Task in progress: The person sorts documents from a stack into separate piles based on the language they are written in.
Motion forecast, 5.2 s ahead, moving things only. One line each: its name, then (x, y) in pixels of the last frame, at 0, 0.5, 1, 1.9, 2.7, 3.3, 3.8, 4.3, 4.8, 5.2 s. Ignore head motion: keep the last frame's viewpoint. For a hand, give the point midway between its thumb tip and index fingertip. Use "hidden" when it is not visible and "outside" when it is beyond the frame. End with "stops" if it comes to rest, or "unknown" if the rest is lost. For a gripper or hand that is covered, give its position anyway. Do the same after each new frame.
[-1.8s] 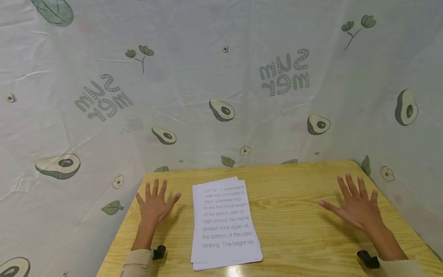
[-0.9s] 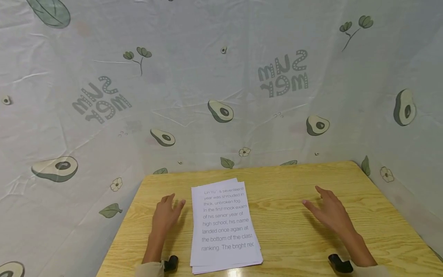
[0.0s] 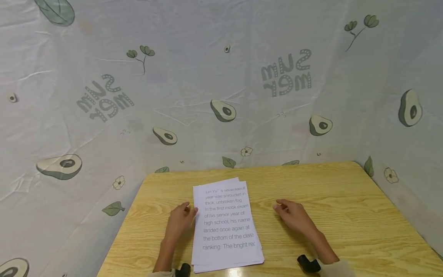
stack of printed papers: (226, 225) (231, 224) (249, 218) (256, 211) (254, 210) (258, 243) stops
sheet with English text: (226, 224) (231, 223) (249, 218) (255, 211) (255, 210) (254, 210) (254, 208) (253, 202) (252, 195) (253, 194)
left hand: (197, 206) (208, 206) (227, 198) (235, 195) (231, 196) (233, 203) (233, 200) (231, 197) (228, 193) (229, 193)
right hand: (279, 204) (273, 207) (285, 203) (281, 198) (282, 202) (281, 202) (280, 201) (282, 195) (283, 191) (283, 191)

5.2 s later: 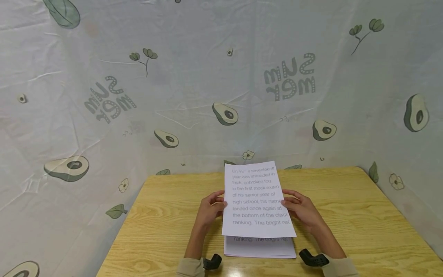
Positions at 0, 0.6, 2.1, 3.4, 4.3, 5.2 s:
sheet with English text: (255, 199) (286, 203) (322, 216) stops
sheet with English text: (260, 245) (260, 245) (260, 245) (260, 245) (255, 218) (252, 214)
left hand: (230, 197) (260, 199) (288, 200) (230, 204) stops
right hand: (286, 196) (314, 198) (355, 207) (288, 209) stops

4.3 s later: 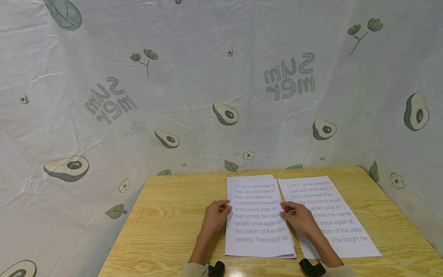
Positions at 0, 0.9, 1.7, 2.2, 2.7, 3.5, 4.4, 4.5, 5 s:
sheet with English text: (257, 215) (256, 212) (242, 206) (222, 207) (209, 211) (257, 207) (307, 209) (311, 210) (321, 212)
left hand: (235, 205) (232, 204) (219, 200) (201, 200) (189, 205) (234, 200) (279, 200) (283, 200) (292, 202)
right hand: (285, 209) (287, 207) (273, 201) (254, 203) (241, 204) (288, 200) (339, 203) (344, 203) (351, 207)

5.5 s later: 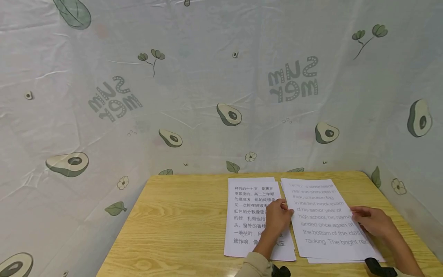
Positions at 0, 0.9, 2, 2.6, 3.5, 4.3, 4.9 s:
left hand: (294, 205) (243, 198) (230, 203) (233, 207) stops
right hand: (356, 212) (316, 203) (290, 207) (288, 209) stops

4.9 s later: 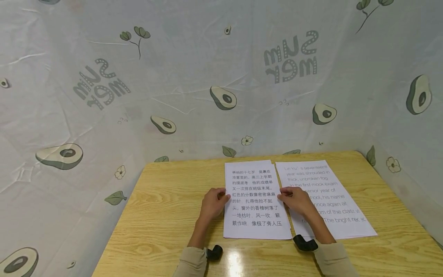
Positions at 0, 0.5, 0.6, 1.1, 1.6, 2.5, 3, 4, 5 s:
sheet with Chinese text: (254, 198) (254, 198) (254, 198) (254, 199) (254, 195) (245, 193) (229, 190) (200, 196) (194, 201)
left hand: (232, 193) (232, 192) (232, 192) (232, 192) (231, 188) (221, 187) (206, 186) (179, 191) (173, 194)
right hand: (284, 194) (282, 192) (282, 192) (282, 192) (282, 187) (274, 187) (259, 186) (230, 191) (225, 193)

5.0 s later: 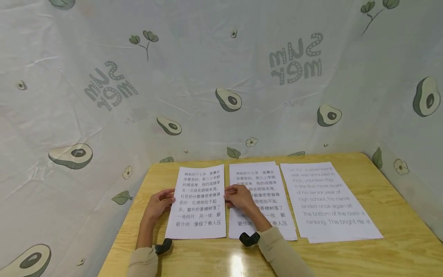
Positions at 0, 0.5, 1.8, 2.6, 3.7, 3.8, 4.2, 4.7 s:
left hand: (178, 194) (180, 194) (234, 189) (233, 190) (237, 194) (236, 194) (237, 193) (240, 191)
right hand: (229, 193) (244, 192) (293, 190) (293, 193) (289, 195) (289, 196) (288, 194) (285, 194)

